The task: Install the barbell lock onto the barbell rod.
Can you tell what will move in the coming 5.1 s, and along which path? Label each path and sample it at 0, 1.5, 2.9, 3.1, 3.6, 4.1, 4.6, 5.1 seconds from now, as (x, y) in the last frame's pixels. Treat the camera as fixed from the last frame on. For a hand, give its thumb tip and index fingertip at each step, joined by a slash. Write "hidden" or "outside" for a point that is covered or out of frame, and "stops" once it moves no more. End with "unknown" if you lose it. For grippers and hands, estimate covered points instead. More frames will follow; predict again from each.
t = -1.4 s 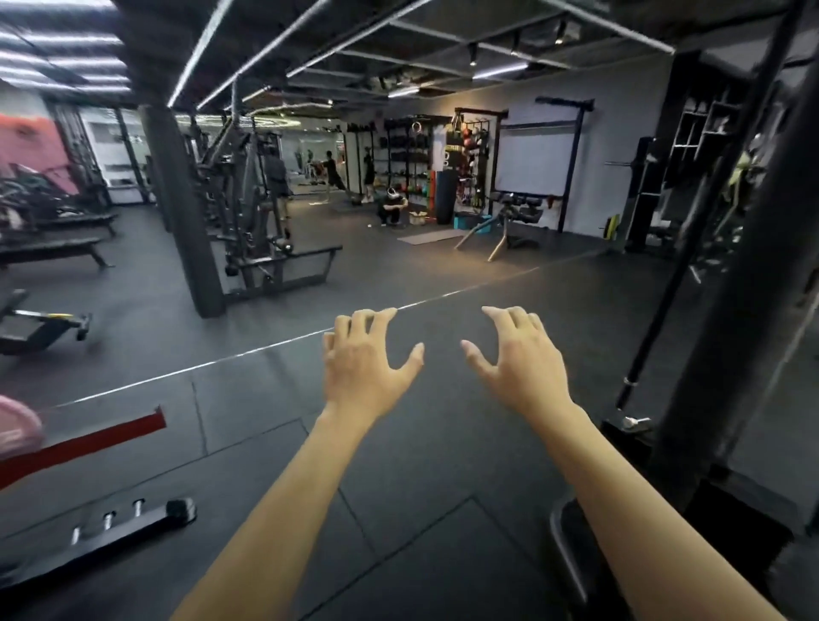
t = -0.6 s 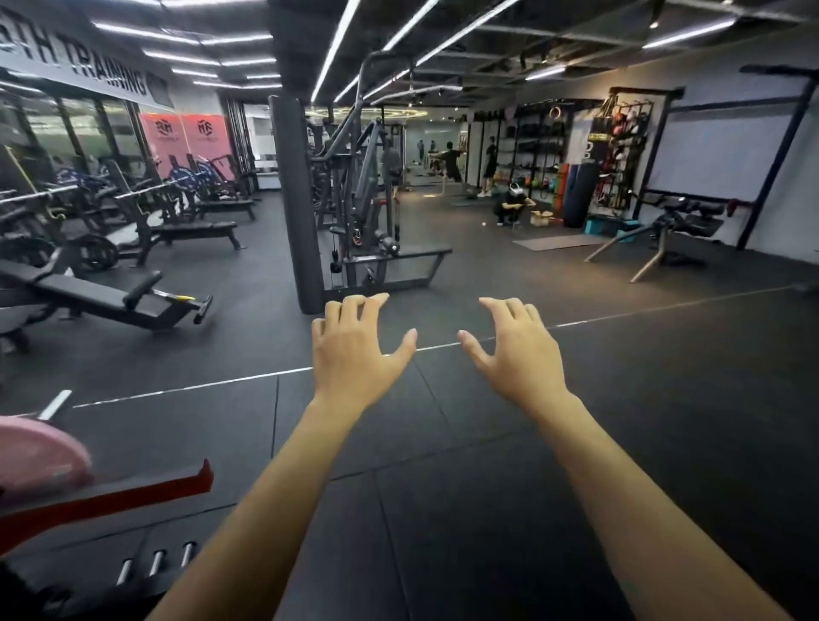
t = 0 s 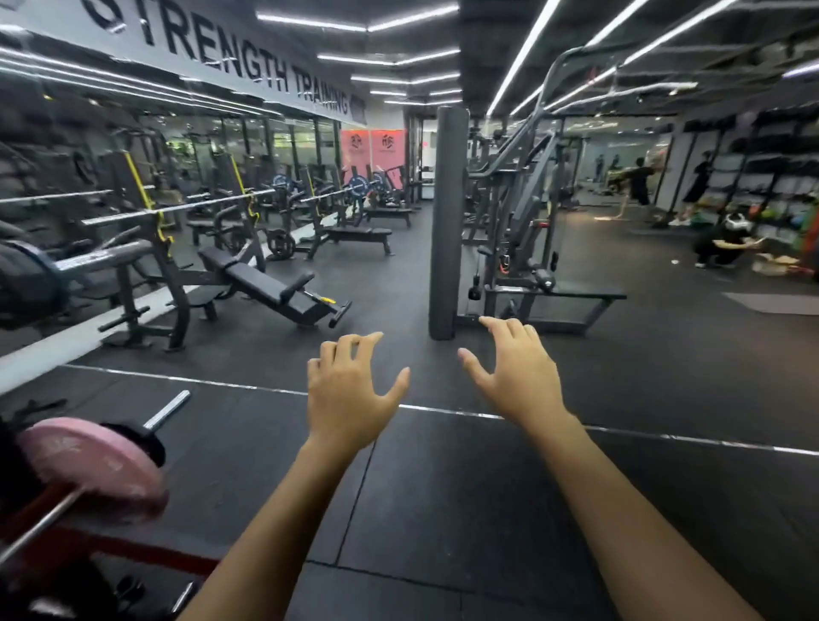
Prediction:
left hand: (397, 365)/(371, 333) (252, 232)/(236, 226) (47, 235)/(20, 233) outside outside outside outside outside
right hand: (456, 344)/(475, 314) (262, 231)/(264, 223) (55, 229)/(39, 224) (3, 231)/outside outside outside outside outside

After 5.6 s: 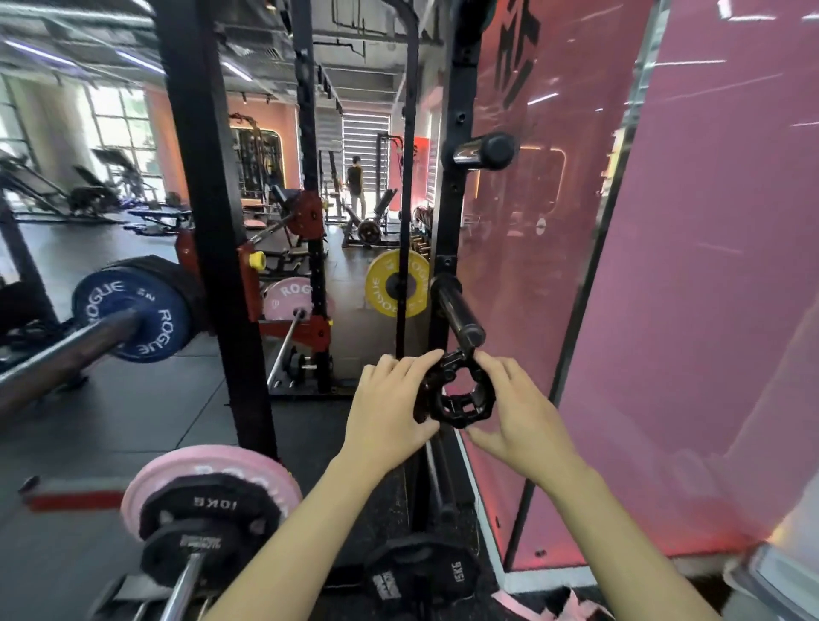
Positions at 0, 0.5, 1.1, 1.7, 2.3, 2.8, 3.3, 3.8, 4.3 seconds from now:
black barbell lock collar: (457, 389) (237, 474) outside outside (14, 366) (101, 316) (106, 311) (88, 307) (84, 307)
left hand: (431, 420)/(432, 353) (190, 525)/(184, 441) outside outside outside (86, 354)/(80, 304) (102, 349)/(103, 295) (97, 348)/(86, 284) (99, 342)/(94, 287)
right hand: (460, 430)/(470, 354) (240, 528)/(258, 425) outside outside (41, 410)/(43, 346) (124, 348)/(128, 306) (123, 329)/(140, 297) (110, 328)/(106, 283) (92, 328)/(112, 290)

